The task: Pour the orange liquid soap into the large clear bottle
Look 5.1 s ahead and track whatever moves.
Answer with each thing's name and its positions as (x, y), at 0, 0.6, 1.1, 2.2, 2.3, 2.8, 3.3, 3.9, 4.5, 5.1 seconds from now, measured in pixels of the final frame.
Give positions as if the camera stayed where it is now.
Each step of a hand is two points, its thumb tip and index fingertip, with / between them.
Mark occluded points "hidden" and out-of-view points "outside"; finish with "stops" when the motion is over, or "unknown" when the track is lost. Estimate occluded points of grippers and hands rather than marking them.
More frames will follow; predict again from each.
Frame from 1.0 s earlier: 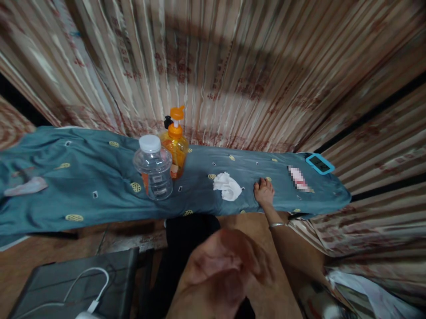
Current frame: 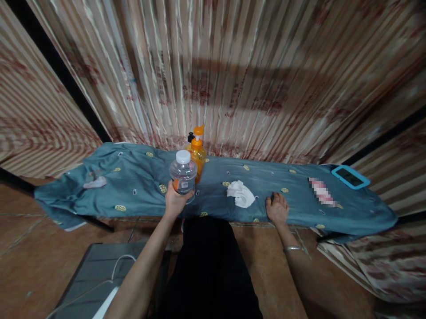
large clear plastic bottle: (184, 176) (193, 180) (180, 175) (188, 170) (187, 169) (188, 168) (183, 173) stops
orange soap bottle: (198, 159) (198, 159) (200, 158) (214, 181) (214, 181) (221, 180) (225, 178) (226, 175) (223, 162) (221, 166)
orange pump dispenser top: (198, 136) (198, 136) (205, 136) (230, 148) (231, 148) (236, 147) (238, 146) (238, 148) (227, 146) (228, 139)
white bottle cap: (183, 156) (194, 160) (179, 156) (191, 152) (190, 151) (189, 148) (181, 148) (179, 154) stops
left hand: (193, 191)/(179, 182) (200, 195)/(188, 185) (189, 190)/(176, 182) (194, 193)/(179, 178) (193, 192)/(179, 177) (193, 190)/(178, 175) (189, 192)/(163, 174) (203, 166)/(209, 165) (229, 184)/(206, 161) (230, 184)/(206, 162)
right hand: (267, 197)/(272, 192) (202, 159)/(213, 141) (194, 156)/(201, 146) (222, 169)/(230, 161) (222, 170)/(230, 160) (223, 170)/(231, 157) (222, 171)/(230, 157) (224, 172)/(234, 157) (219, 174)/(226, 159) (222, 156)/(218, 159)

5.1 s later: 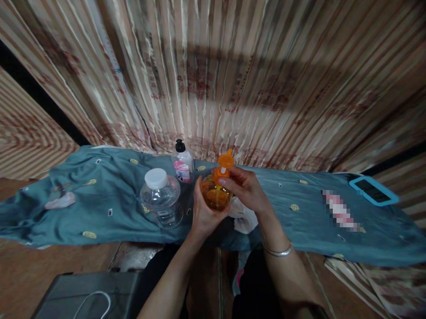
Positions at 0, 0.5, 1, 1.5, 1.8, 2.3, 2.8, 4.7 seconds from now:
orange pump dispenser top: (224, 166) (228, 166) (228, 169) (230, 171) (233, 170) (231, 168) (247, 163) hidden
right hand: (217, 180)/(214, 180) (221, 187)/(220, 172) (215, 189)/(222, 170) (212, 188)/(224, 168) (216, 186)/(223, 170) (215, 185)/(225, 167) (230, 178)/(234, 166) unknown

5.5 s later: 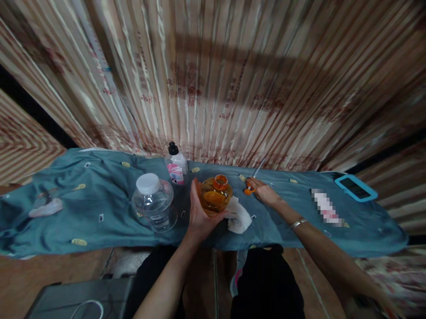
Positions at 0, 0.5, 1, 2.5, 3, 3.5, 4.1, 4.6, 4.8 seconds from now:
large clear plastic bottle: (154, 205) (154, 205) (154, 205) hidden (158, 203) (159, 201) (162, 197) stops
white bottle cap: (148, 183) (148, 183) (148, 183) (153, 181) (154, 180) (150, 184) (139, 161) (256, 197) (264, 213)
left hand: (227, 211)/(194, 179) (225, 214)/(189, 182) (198, 259)/(128, 240) unknown
right hand: (250, 192)/(244, 183) (254, 189)/(252, 182) (276, 234)/(273, 218) (130, 196)/(152, 172) (139, 189)/(147, 178) (151, 189)/(145, 178) (146, 178)/(135, 170) (257, 188)/(257, 189) (261, 204)/(263, 208)

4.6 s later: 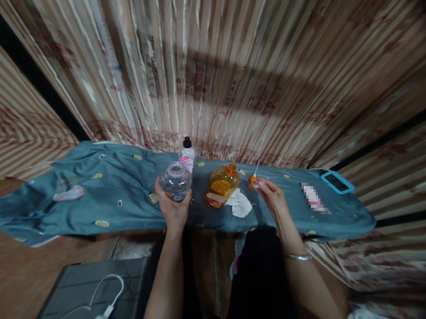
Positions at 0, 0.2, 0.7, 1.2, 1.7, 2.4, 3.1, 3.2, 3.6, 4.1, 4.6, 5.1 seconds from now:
orange soap bottle: (222, 185) (222, 185) (222, 185) (222, 185) (222, 185) (222, 185) (222, 185) (222, 184) (222, 179) (212, 176) (213, 175) (228, 180)
orange pump dispenser top: (254, 179) (254, 179) (254, 179) (259, 180) (263, 179) stops
white bottle cap: (257, 184) (263, 201) (264, 203) stops
crumpled white tissue: (239, 204) (239, 204) (239, 204) (239, 204) (239, 204) (237, 200) (249, 197) (251, 197) (262, 193) (233, 196) (234, 197) (229, 214)
left hand: (189, 190)/(158, 177) (189, 189)/(158, 177) (189, 189)/(156, 177) (188, 189)/(155, 176) (190, 191)/(152, 178) (188, 191)/(159, 180) (219, 206)/(208, 185) (223, 200)/(205, 177) (226, 196)/(211, 180) (219, 191)/(203, 180) (224, 189)/(205, 178) (234, 193)/(217, 181)
right hand: (258, 178)/(257, 179) (259, 194)/(261, 198) (251, 187)/(259, 181) (255, 187)/(262, 183) (271, 196)/(280, 190) (234, 200)/(239, 192) (255, 191)/(249, 194) (259, 189)/(251, 191) (257, 189)/(254, 189) (228, 206)/(228, 197) (220, 207)/(218, 202) (234, 203)/(235, 198)

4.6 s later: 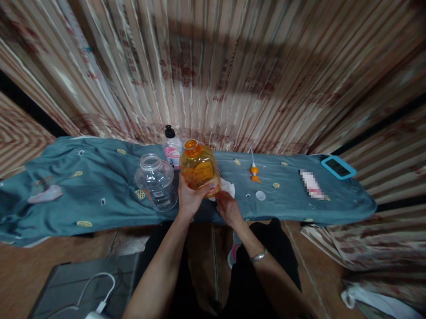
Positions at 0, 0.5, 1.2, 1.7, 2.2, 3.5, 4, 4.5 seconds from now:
large clear plastic bottle: (156, 183) (156, 183) (156, 183) (157, 179) (164, 186) (273, 217) (269, 214) (262, 205)
orange soap bottle: (199, 167) (217, 172) (219, 175) (219, 175) (219, 175) (220, 170) stops
crumpled white tissue: (226, 189) (221, 207) (222, 202) stops
left hand: (213, 182)/(192, 171) (225, 186)/(207, 174) (209, 206)/(200, 191) (175, 187)/(144, 170) (185, 196)/(165, 183) (230, 182)/(197, 152) (227, 182)/(213, 160) (227, 185)/(218, 168)
right hand: (213, 199)/(211, 195) (227, 195)/(228, 190) (238, 204)/(238, 196) (217, 232)/(213, 222) (214, 229)/(206, 220) (286, 236)/(257, 224) (284, 232)/(257, 223) (284, 227)/(260, 219)

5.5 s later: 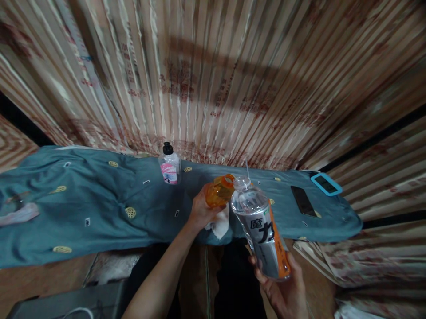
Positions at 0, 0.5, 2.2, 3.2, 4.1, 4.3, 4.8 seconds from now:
large clear plastic bottle: (259, 228) (264, 232) hidden hidden (268, 233) stops
right hand: (283, 253)/(266, 244) (294, 260)/(274, 251) unknown

